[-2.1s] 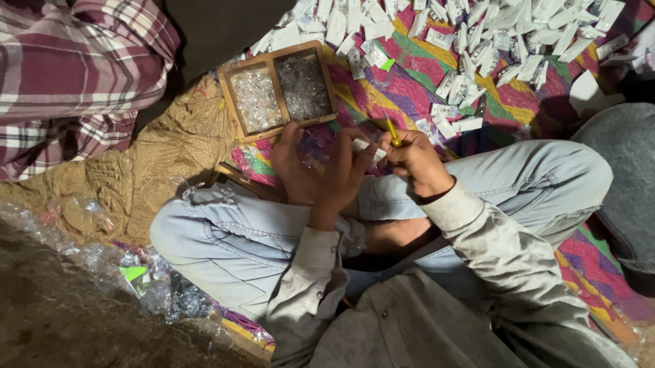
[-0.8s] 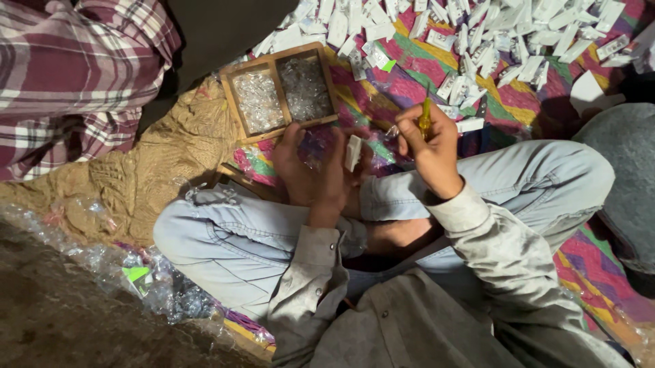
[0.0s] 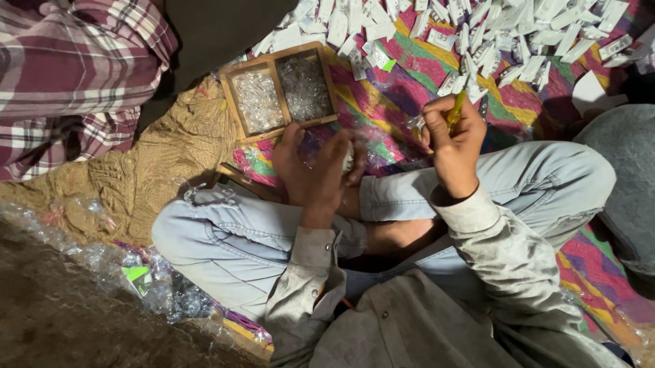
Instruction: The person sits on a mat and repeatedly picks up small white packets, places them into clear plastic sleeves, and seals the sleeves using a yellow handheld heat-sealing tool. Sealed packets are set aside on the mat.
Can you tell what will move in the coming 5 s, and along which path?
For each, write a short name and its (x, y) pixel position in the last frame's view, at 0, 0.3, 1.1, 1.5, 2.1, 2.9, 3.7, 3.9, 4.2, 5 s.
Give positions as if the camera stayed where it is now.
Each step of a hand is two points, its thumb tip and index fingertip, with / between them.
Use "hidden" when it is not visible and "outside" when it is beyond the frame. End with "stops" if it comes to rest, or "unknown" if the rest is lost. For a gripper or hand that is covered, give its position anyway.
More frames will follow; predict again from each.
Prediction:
yellow screwdriver: (455, 109) (506, 103) (396, 140) (403, 133) (375, 122) hidden (389, 133) (407, 131) (425, 108) (474, 48)
white switch module: (348, 156) (339, 147) (369, 148) (370, 150) (353, 146) hidden (380, 134) (386, 135) outside hidden
left hand: (346, 135)/(360, 139) (335, 137)/(347, 142) (358, 128)/(376, 126) (359, 129)/(380, 124) (308, 127)/(335, 122) (319, 121)/(338, 107) (371, 118)/(386, 105) (363, 125)/(392, 107) (344, 116)/(375, 107) (316, 133)/(338, 129)
right hand: (430, 109)/(431, 111) (486, 85)/(482, 85) (375, 149)/(378, 133) (394, 128)/(394, 121) (357, 120)/(367, 124) (246, 118)/(251, 112) (376, 139)/(385, 123) (393, 134)/(404, 123) outside (458, 60)/(463, 44)

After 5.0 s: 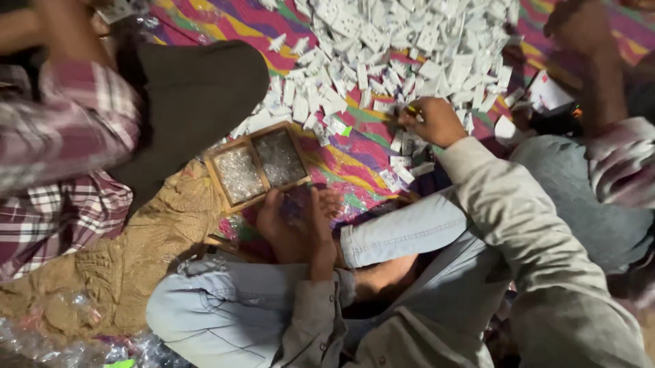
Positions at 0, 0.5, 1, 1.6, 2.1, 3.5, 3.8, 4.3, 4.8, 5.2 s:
yellow screwdriver: (411, 110) (386, 146) (360, 183) (345, 200) (341, 201) (355, 189) (370, 183) (376, 189) (359, 202) (396, 162)
white switch module: hidden (386, 139) (342, 188) (320, 196) (325, 196) (345, 208) (338, 197) (348, 202) (328, 212) (330, 213)
clear plastic wrapper: hidden (386, 139) (342, 188) (323, 198) (328, 198) (347, 206) (342, 198) (351, 204) (331, 213) (334, 213)
left hand: (294, 195)/(313, 189) (320, 197)/(332, 199) (347, 191)/(346, 177) (291, 192)/(309, 197) (308, 195)/(311, 196) (340, 195)/(349, 213) (320, 192)/(328, 204) (331, 192)/(334, 210) (314, 191)/(324, 196) (306, 192)/(318, 189)
right hand: (402, 120)/(403, 109) (391, 149)/(391, 133) (349, 197)/(357, 190) (353, 205)/(343, 193) (351, 208)/(342, 195) (359, 195)/(366, 195) (354, 196)/(362, 187) (353, 192)/(353, 194) (345, 205)/(342, 211) (366, 167)/(380, 175)

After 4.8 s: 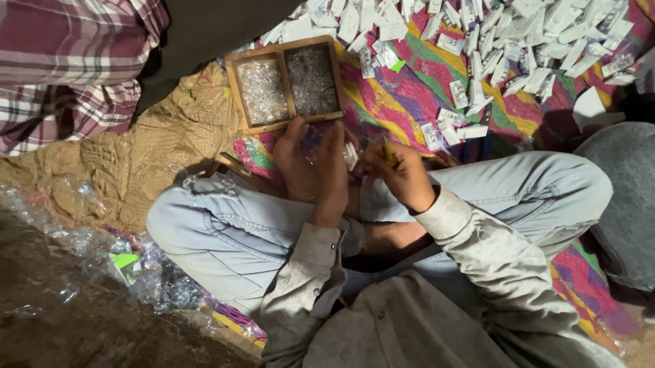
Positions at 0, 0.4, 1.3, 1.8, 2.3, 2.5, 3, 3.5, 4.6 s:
yellow screwdriver: (389, 152) (445, 117) (377, 159) (407, 141) (405, 138) (410, 137) (410, 143) (435, 130) (483, 109)
white switch module: (351, 155) (355, 158) (364, 162) (366, 150) (357, 159) (361, 158) (365, 163) (371, 167) (372, 170)
clear plastic wrapper: (355, 157) (359, 159) (367, 158) (376, 151) (374, 149) (376, 150) (379, 152) (397, 144) (442, 114)
left hand: (342, 128)/(351, 137) (334, 128)/(347, 128) (362, 139)/(355, 137) (359, 139)/(360, 132) (329, 130)/(342, 130) (336, 131)/(352, 130) (367, 139)/(370, 146) (388, 160)/(383, 147) (380, 154)/(394, 148)
right hand: (373, 153)/(368, 158) (408, 115)/(421, 127) (387, 159)/(375, 155) (384, 141)/(383, 145) (384, 141)/(381, 145) (387, 138)/(385, 142) (394, 134)/(393, 141) (415, 122)/(410, 130) (462, 98)/(457, 104)

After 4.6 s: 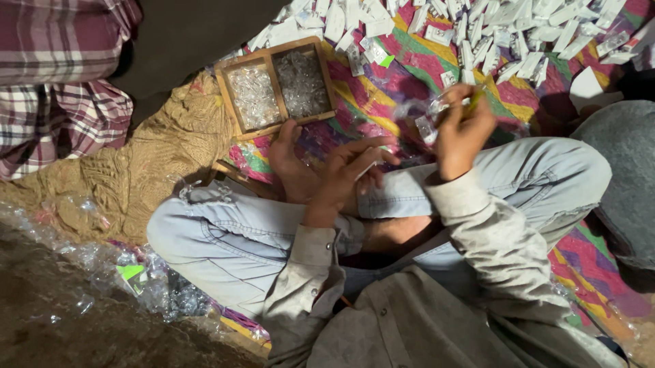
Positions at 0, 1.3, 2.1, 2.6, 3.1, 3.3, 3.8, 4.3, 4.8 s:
yellow screwdriver: (476, 98) (374, 147) (398, 147) hidden hidden hidden (483, 46) hidden hidden
white switch module: (368, 167) (359, 149) (361, 134) (565, 165) hidden hidden hidden hidden hidden
left hand: (375, 150)/(389, 143) (352, 132)/(367, 129) (334, 125)/(364, 106) (312, 123)/(365, 114) (291, 119)/(348, 120) (298, 122)/(347, 124) (327, 134)/(330, 127) (339, 129)/(357, 133) (343, 130)/(358, 134)
right hand: (454, 89)/(450, 95) (378, 149)/(362, 131) (367, 158)/(372, 127) (537, 115)/(574, 83) outside outside (468, 52)/(470, 46) (473, 61)/(465, 16) (428, 63)/(440, 35)

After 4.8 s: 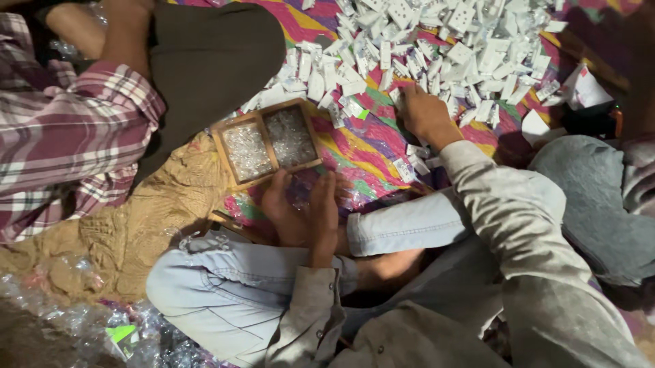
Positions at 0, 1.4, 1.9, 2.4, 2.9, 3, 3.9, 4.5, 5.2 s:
yellow screwdriver: hidden (352, 187) (351, 192) (351, 194) (350, 193) (346, 194) (361, 178) (387, 184) (370, 182)
white switch module: (397, 97) (332, 182) (334, 181) (332, 185) (335, 186) (335, 188) (342, 187) (349, 188) (349, 206)
clear plastic wrapper: (397, 97) (336, 183) (339, 184) (335, 187) (338, 188) (338, 189) (350, 184) (356, 190) (351, 204)
left hand: (329, 175)/(343, 178) (321, 179)/(324, 174) (322, 181)/(323, 175) (319, 186)/(310, 184) (317, 183)/(278, 180) (315, 180)/(280, 175) (321, 187)/(331, 186) (339, 183)/(328, 181) (341, 175)/(343, 186)
right hand: (399, 113)/(407, 90) (362, 199)/(352, 181) (356, 202)/(355, 190) (348, 199)/(358, 200) (349, 197)/(356, 196) (347, 201)/(355, 199) (362, 181)/(374, 191) (360, 185)/(360, 187) (354, 193)/(357, 197)

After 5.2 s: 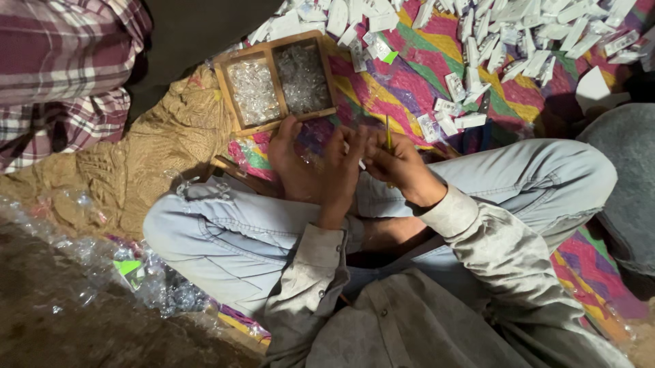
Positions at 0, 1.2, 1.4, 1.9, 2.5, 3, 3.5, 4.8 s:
yellow screwdriver: (388, 138) (416, 144) (422, 146) (401, 136) hidden hidden (443, 103) (374, 154)
white switch module: (362, 164) (358, 142) (361, 142) (367, 151) (350, 134) (361, 139) stops
clear plastic wrapper: (364, 160) (339, 169) (334, 171) (343, 179) (342, 167) hidden hidden hidden
left hand: (357, 128)/(358, 140) (379, 154)/(362, 116) (378, 158)/(371, 117) (385, 165)/(366, 110) (380, 168)/(358, 124) (374, 148)/(363, 123) (377, 138)/(372, 121) (356, 129)/(368, 113)
right hand: (369, 149)/(372, 154) (341, 205)/(324, 186) (393, 135)/(386, 127) (374, 147)/(374, 142) (358, 186)/(355, 163) (358, 179)/(353, 162) (427, 99)/(448, 73) (381, 154)/(367, 140)

